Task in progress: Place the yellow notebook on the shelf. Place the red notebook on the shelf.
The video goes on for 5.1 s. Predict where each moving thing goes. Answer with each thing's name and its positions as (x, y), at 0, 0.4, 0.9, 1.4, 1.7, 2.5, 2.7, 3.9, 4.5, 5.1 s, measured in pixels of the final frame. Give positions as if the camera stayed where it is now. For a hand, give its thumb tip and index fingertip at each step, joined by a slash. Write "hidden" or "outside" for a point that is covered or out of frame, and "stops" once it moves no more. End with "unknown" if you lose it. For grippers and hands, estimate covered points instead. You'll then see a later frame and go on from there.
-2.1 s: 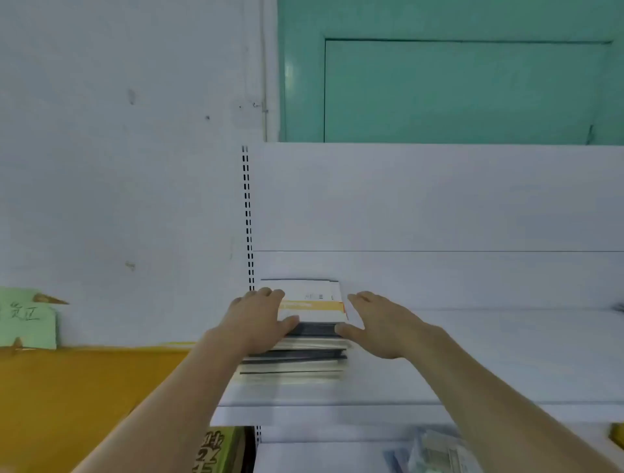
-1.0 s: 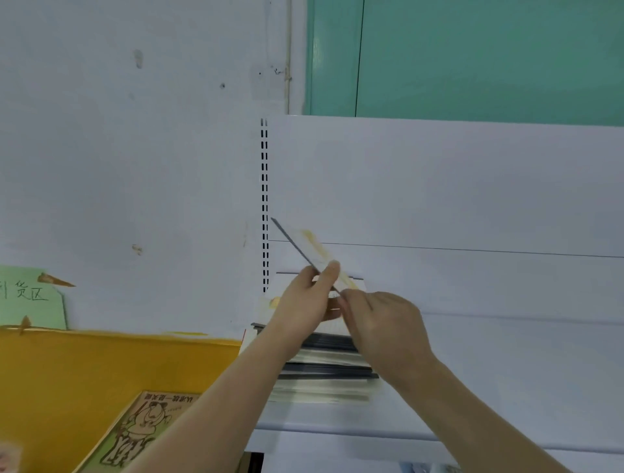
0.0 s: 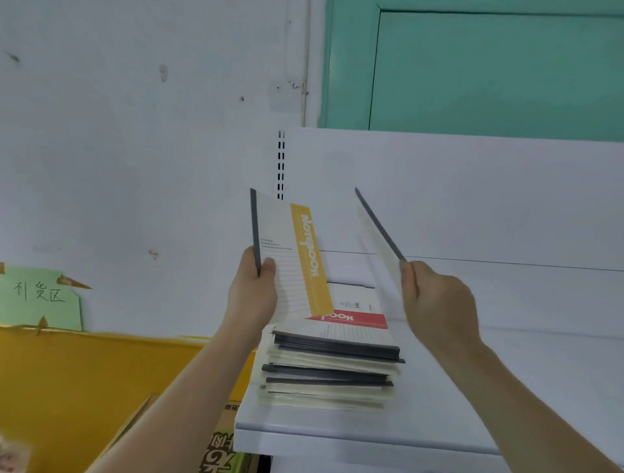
yellow-striped notebooks: (289, 258) (348, 259) (474, 295) outside outside outside outside outside outside outside
left hand: (266, 254)/(274, 247) (338, 269)/(338, 257) (449, 290)/(457, 289) outside outside outside outside outside outside (513, 428)/(455, 389)
right hand: (411, 263)/(417, 290) (343, 315)/(340, 288) (530, 336)/(529, 299) outside outside outside outside outside outside (553, 422)/(501, 368)

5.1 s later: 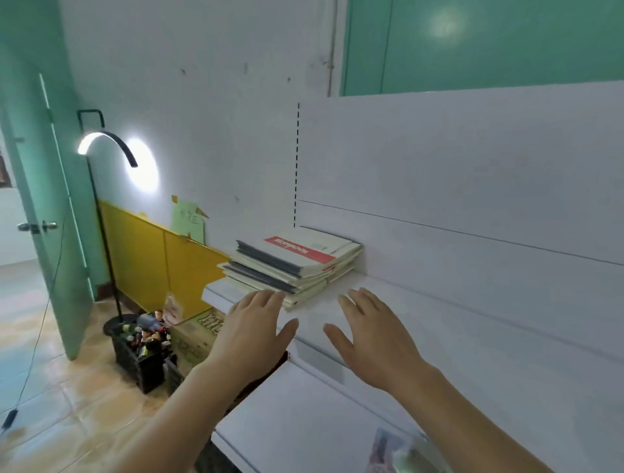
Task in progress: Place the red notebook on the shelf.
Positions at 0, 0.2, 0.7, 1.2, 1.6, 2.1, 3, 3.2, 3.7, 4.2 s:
red-striped notebooks: (288, 254) (288, 254) (289, 250) (282, 220) (276, 221) (257, 208) (377, 264) (455, 296) outside outside
left hand: (300, 315)/(286, 285) (271, 287)/(260, 261) (271, 249)/(271, 252) (264, 222)/(277, 231) (232, 207)/(239, 205) (215, 200)/(222, 191) (322, 253)/(319, 217) (385, 275)/(389, 240) outside outside
right hand: (328, 321)/(340, 289) (294, 282)/(307, 260) (280, 250)/(290, 266) (255, 240)/(265, 244) (278, 259)/(298, 243) (290, 206)/(297, 223) (317, 303)/(367, 254) (386, 343)/(464, 294) outside outside

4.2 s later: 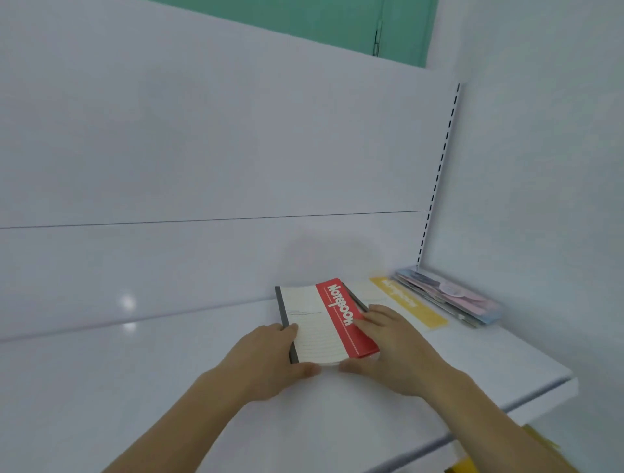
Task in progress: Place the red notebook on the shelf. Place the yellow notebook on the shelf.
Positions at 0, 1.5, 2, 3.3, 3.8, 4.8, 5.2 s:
left hand: (319, 365)/(298, 336) (330, 346)/(306, 316) (222, 384)/(180, 343) unknown
right hand: (337, 364)/(348, 325) (364, 340)/(355, 314) (278, 388)/(269, 331) unknown

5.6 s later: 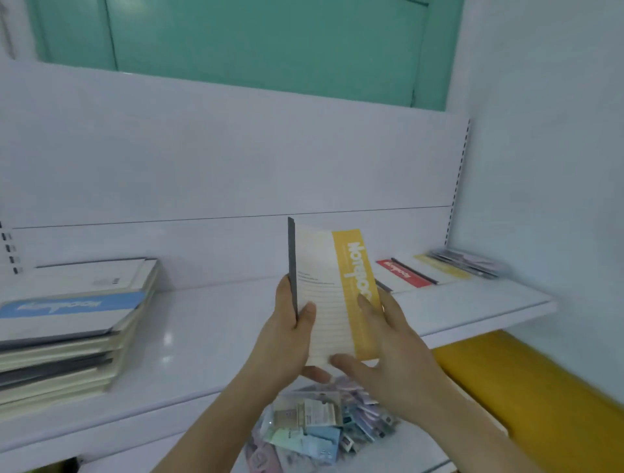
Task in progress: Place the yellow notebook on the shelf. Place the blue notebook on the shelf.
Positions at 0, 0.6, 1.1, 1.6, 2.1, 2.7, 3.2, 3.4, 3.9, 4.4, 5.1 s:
yellow-striped notebooks: (332, 293) (480, 264) (462, 258) (441, 266) (439, 267) stops
blue-striped notebooks: (63, 317) (63, 317) (63, 317) (63, 317) (63, 317) (63, 317) (63, 317) (63, 317) (63, 317) (63, 317) (41, 302)
left hand: (310, 297)/(305, 268) (459, 277)/(463, 245) (472, 281)/(451, 250) (453, 281)/(427, 266) (447, 282)/(429, 279) (447, 279)/(436, 277) (444, 269)/(427, 260) (432, 268)/(413, 258) (349, 304)/(320, 287) (149, 370)/(107, 349) (16, 280)/(17, 296)
right hand: (331, 350)/(353, 286) (500, 307)/(505, 268) (483, 279)/(480, 253) (468, 278)/(455, 266) (467, 277)/(458, 275) (468, 278)/(474, 271) (459, 266)/(442, 257) (445, 269)/(429, 259) (368, 311)/(345, 285) (176, 350)/(164, 310) (54, 302)/(64, 316)

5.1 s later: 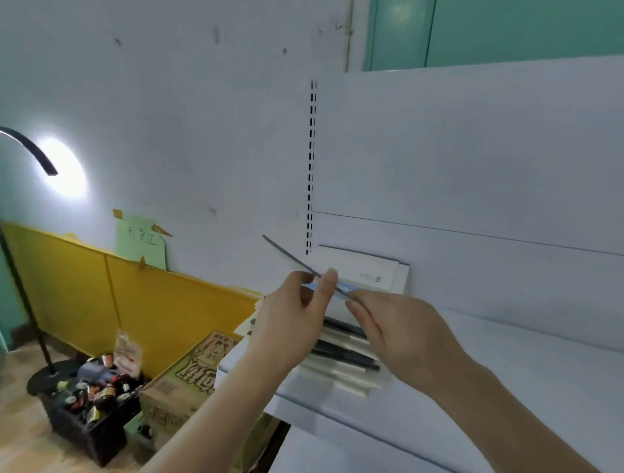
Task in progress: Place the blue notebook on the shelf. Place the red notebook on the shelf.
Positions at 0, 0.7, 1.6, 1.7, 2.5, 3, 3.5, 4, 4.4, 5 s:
blue-striped notebooks: (317, 276) (303, 257) (539, 321) (583, 341) outside outside outside outside outside outside
left hand: (332, 269)/(321, 277) (239, 253)/(244, 229) (500, 322)/(500, 274) (564, 343)/(563, 289) outside outside outside outside outside (597, 396)/(534, 331)
right hand: (354, 299)/(349, 309) (372, 297)/(389, 318) (586, 434)/outside outside outside outside outside outside outside outside/(607, 371)

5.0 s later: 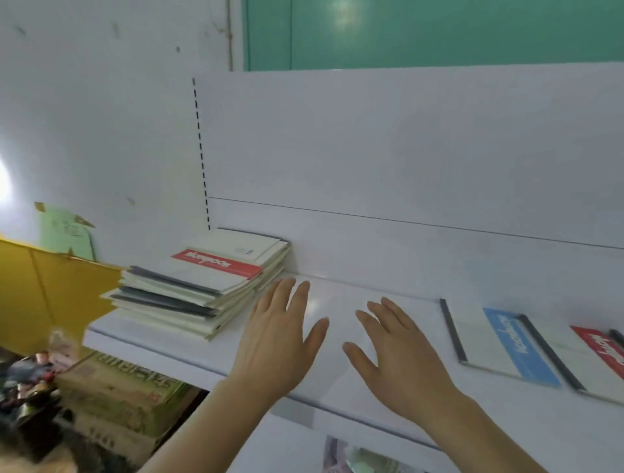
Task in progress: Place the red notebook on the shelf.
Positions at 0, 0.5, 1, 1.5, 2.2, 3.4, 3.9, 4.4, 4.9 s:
red-striped notebooks: (198, 271) (198, 271) (223, 267) (235, 255) (218, 242) (533, 355) outside (595, 364) (540, 367)
left hand: (325, 312)/(305, 273) (159, 286)/(149, 263) (151, 253)/(151, 246) (119, 241)/(131, 239) (81, 222)/(96, 210) (455, 359)/(478, 332) (604, 360)/outside outside/(583, 354) (606, 394)/(559, 367)
right hand: (349, 336)/(356, 300) (177, 286)/(205, 258) (185, 253)/(200, 274) (148, 266)/(170, 257) (185, 222)/(190, 254) outside outside outside outside

